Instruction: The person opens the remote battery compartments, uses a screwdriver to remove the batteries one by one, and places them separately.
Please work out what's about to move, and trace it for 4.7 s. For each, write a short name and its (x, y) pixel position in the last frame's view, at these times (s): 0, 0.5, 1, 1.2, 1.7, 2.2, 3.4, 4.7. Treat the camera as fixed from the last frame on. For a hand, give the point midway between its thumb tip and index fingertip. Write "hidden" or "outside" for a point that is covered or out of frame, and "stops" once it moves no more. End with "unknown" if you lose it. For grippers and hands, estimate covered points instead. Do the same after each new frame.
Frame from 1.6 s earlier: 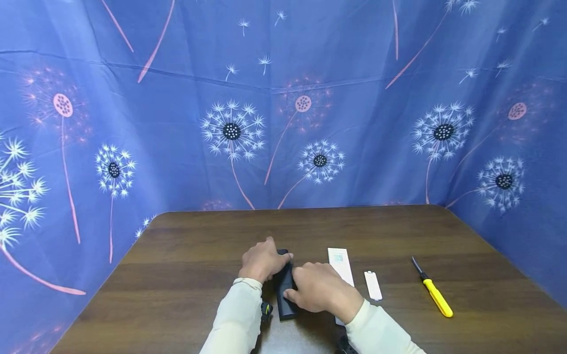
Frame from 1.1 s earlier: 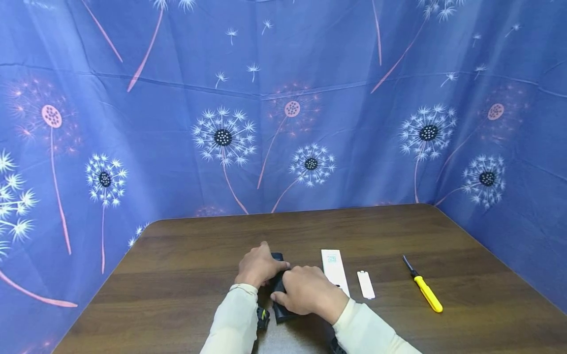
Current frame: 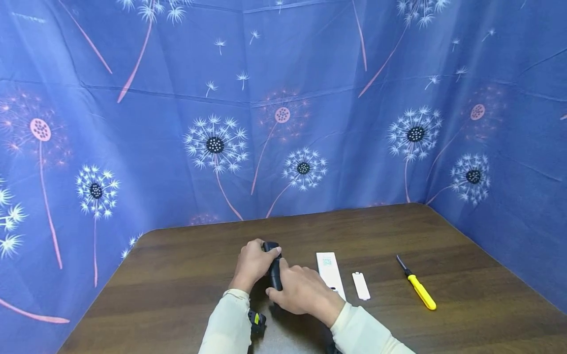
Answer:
black remote control: (275, 271) (277, 259) (274, 255) (274, 255) (271, 255) stops
left hand: (278, 249) (286, 246) (280, 239) (276, 237) (268, 234) (266, 233) (266, 234) (269, 229)
right hand: (279, 277) (280, 267) (279, 269) (278, 265) (273, 266) (270, 265) (281, 258) (270, 258)

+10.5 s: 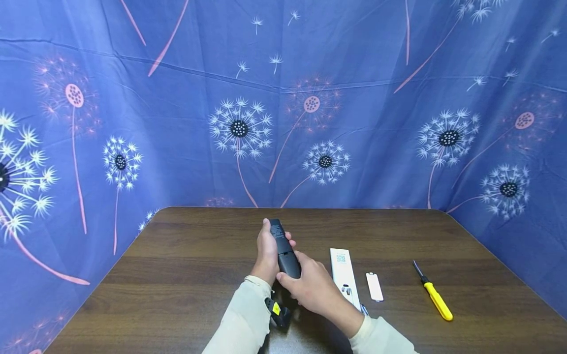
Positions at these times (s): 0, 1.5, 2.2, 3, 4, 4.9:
black battery cover: (289, 265) (291, 265) (292, 268) (301, 273) (297, 291) (307, 320)
right hand: (288, 267) (290, 266) (292, 269) (300, 273) (295, 294) (308, 329)

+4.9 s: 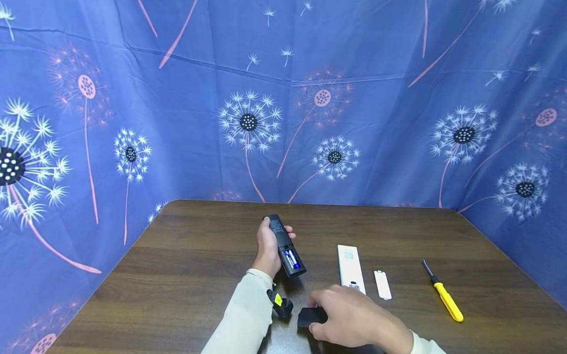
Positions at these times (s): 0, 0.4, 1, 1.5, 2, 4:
black battery cover: (314, 317) (314, 319) (310, 326) (309, 327) (312, 333) (312, 332)
right hand: (315, 324) (315, 327) (310, 333) (308, 334) (317, 317) unknown

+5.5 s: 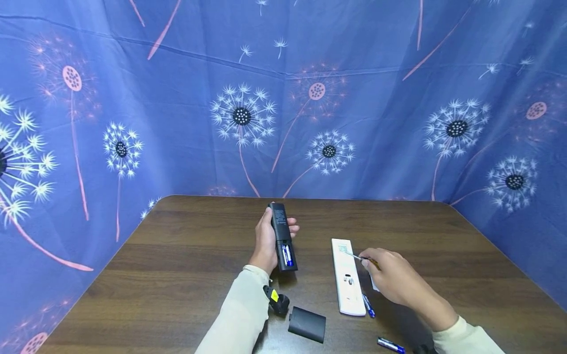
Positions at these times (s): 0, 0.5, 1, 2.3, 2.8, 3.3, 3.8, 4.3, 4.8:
yellow-handled screwdriver: (369, 260) (351, 264) (330, 263) (323, 263) (320, 265) (322, 264) (317, 267) stops
left hand: (277, 209) (277, 207) (278, 207) (281, 210) (282, 209) (286, 210) stops
right hand: (367, 262) (339, 266) (320, 268) (314, 270) stops

